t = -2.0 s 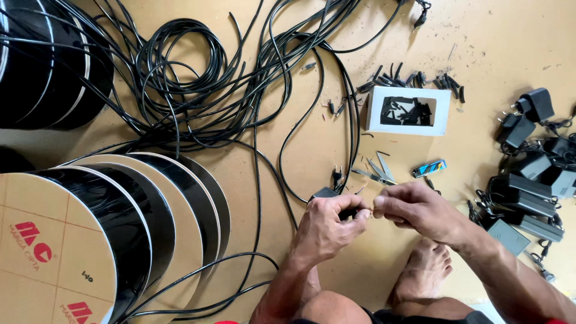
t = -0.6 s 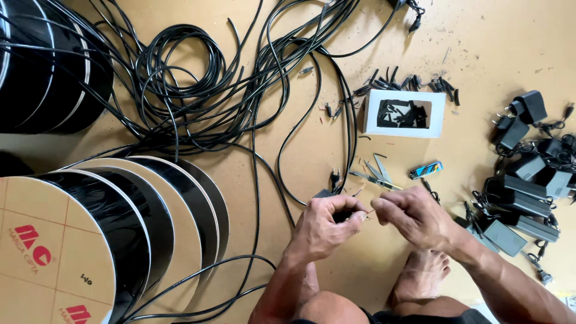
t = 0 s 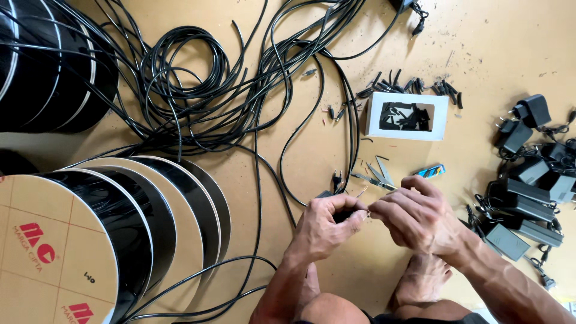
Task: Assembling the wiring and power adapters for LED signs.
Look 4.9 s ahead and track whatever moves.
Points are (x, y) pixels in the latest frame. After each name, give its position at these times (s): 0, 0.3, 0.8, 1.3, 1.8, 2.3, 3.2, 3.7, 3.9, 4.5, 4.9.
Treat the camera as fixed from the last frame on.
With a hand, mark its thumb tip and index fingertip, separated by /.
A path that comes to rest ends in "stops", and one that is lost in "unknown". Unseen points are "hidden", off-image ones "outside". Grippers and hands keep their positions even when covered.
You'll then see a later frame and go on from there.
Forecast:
black cable with stripped end: (346, 214) (343, 212) (345, 210) (341, 208) (341, 205) (337, 207) (348, 204) (349, 206) (346, 204) (338, 195) (333, 187)
left hand: (363, 215)/(368, 213) (360, 212)/(364, 211) (364, 212)/(369, 209) (360, 205)/(366, 204) (358, 203)/(362, 202) (355, 198)/(363, 199) (362, 200)/(368, 205) (364, 198)/(371, 202) (359, 198)/(365, 198) (343, 193)/(350, 195) (338, 185)/(342, 187)
right hand: (379, 214)/(372, 211) (384, 211)/(380, 203) (373, 208)/(372, 209) (374, 194)/(366, 193) (364, 197)/(363, 193) (371, 193)/(365, 196) (373, 199)/(372, 201) (373, 200)/(367, 204) (371, 195)/(365, 198) (411, 112)/(407, 109) (394, 111)/(401, 122)

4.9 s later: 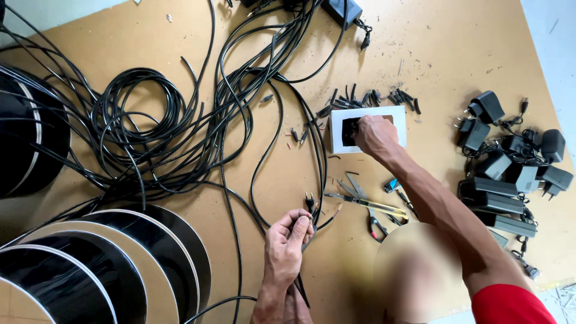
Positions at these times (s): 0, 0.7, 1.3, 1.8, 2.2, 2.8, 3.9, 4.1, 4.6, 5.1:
black cable with stripped end: (301, 221) (307, 233) (308, 237) (309, 244) (313, 252) (308, 252) (307, 252) (301, 243) (295, 230) (298, 234)
black heat-shrink sleeve: hidden (324, 216) (328, 220) (326, 239) (332, 247) (330, 241) (328, 240) (326, 230) (315, 213) (318, 218)
left hand: (306, 218)/(311, 218) (318, 232)/(324, 227) (320, 229)/(326, 232) (322, 239)/(329, 237) (327, 252)/(324, 220) (327, 251)/(324, 242) (324, 248)/(324, 237) (319, 244)/(321, 231) (312, 230)/(309, 216) (315, 232)/(316, 220)
right hand: (357, 126)/(366, 136) (336, 222)/(331, 212) (336, 226)/(334, 212) (337, 238)/(328, 237) (341, 249)/(330, 246) (344, 243)/(336, 234) (349, 239)/(331, 240) (360, 204)/(340, 192) (369, 131)/(366, 132) (347, 214)/(339, 212)

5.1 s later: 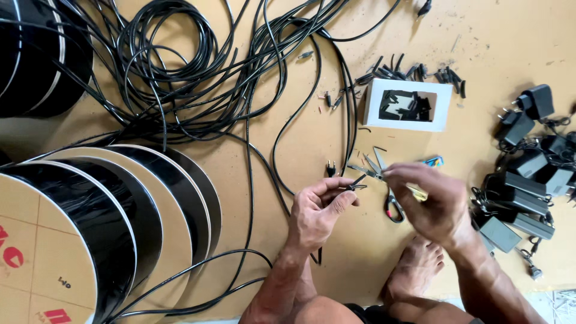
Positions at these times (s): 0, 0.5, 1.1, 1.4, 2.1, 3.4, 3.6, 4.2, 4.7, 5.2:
black cable with stripped end: (335, 193) (341, 195) (342, 197) (341, 200) (345, 202) (343, 205) (347, 209) stops
black heat-shrink sleeve: (358, 180) (363, 184) (363, 186) (363, 188) (366, 191) (368, 187) (371, 192) (370, 198) (378, 199) (370, 199)
left hand: (355, 194)/(355, 183) (360, 194)/(361, 189) (360, 196)/(363, 195) (360, 198)/(362, 199) (361, 196)/(366, 198) (366, 196)/(368, 194) (366, 201)/(367, 194) (370, 208)/(370, 209) (377, 206)/(378, 204) (371, 206)/(374, 204)
right hand: (392, 181)/(385, 176) (382, 191)/(380, 191) (382, 198)/(376, 201) (379, 197)/(374, 201) (377, 201)/(373, 198) (381, 195)/(378, 190) (390, 200)/(386, 194) (386, 210)/(388, 192) (391, 210)/(387, 205) (393, 199)/(386, 208)

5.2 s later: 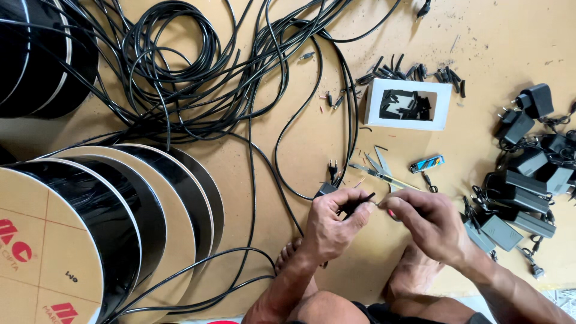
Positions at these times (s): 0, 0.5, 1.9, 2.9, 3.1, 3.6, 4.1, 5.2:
right hand: (392, 196)/(384, 206) (384, 208)/(376, 204) (384, 204)/(377, 204) (395, 195)/(390, 191) (414, 193)/(406, 189) (389, 210)/(412, 191) (394, 208)/(416, 188) (392, 207)/(384, 205)

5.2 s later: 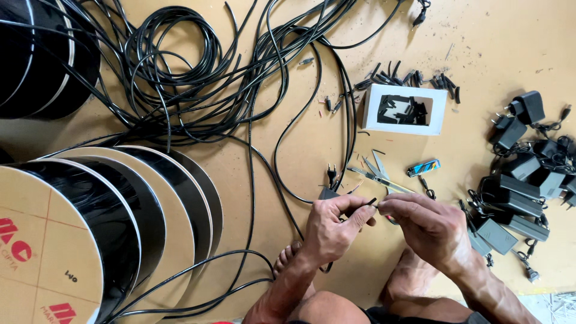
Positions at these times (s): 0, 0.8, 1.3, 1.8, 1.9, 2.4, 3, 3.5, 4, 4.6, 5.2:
black cable with stripped end: (349, 214) (350, 209) (351, 212) (323, 191) (320, 191) (316, 182) (342, 187) (344, 190) (341, 194) stops
blue lighter: (422, 167) (422, 167) (422, 167) (422, 167) (422, 167) (423, 168) (391, 182) (395, 182) (393, 184) (394, 185) (402, 184)
black heat-shrink sleeve: (371, 202) (374, 195) (374, 197) (346, 173) (337, 170) (329, 161) (362, 172) (365, 180) stops
black heat-shrink sleeve: (376, 207) (374, 201) (373, 204) (350, 178) (347, 176) (335, 163) (363, 177) hidden hidden hidden hidden
left hand: (372, 207)/(375, 208) (372, 214)/(372, 198) (371, 209)/(373, 202) (342, 191)/(342, 180) (337, 187)/(336, 173) (323, 178)/(324, 172) (349, 189)/(351, 179) (355, 189)/(359, 183) (357, 191)/(358, 182) (358, 197)/(357, 188) (360, 200)/(358, 188)
right hand: (390, 210)/(383, 207) (399, 199)/(384, 203) (394, 202)/(375, 206) (413, 165)/(403, 159) (420, 164)/(411, 158) (420, 177)/(416, 161) (373, 166)/(367, 179) (372, 175)/(369, 183) stops

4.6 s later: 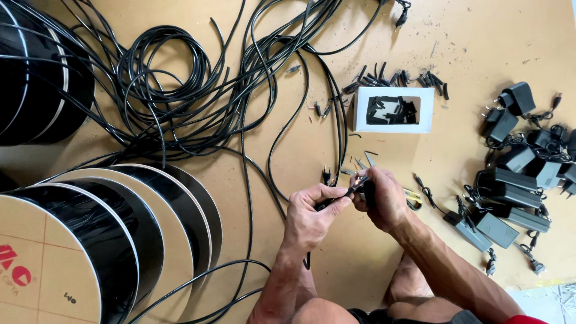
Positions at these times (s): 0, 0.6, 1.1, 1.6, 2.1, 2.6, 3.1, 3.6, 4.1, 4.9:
blue lighter: (367, 189) (372, 189) (370, 190) (371, 191) (368, 195) (369, 194) (371, 192) (381, 187) (374, 189) (371, 193)
right hand: (360, 174)/(356, 184) (363, 173)/(357, 183) (364, 176)/(360, 184) (365, 177)/(364, 184) (359, 182)/(357, 191) (360, 180)/(358, 189) (361, 177)/(356, 189) (375, 173)/(371, 185) (367, 175)/(363, 187) (364, 180)/(362, 190)

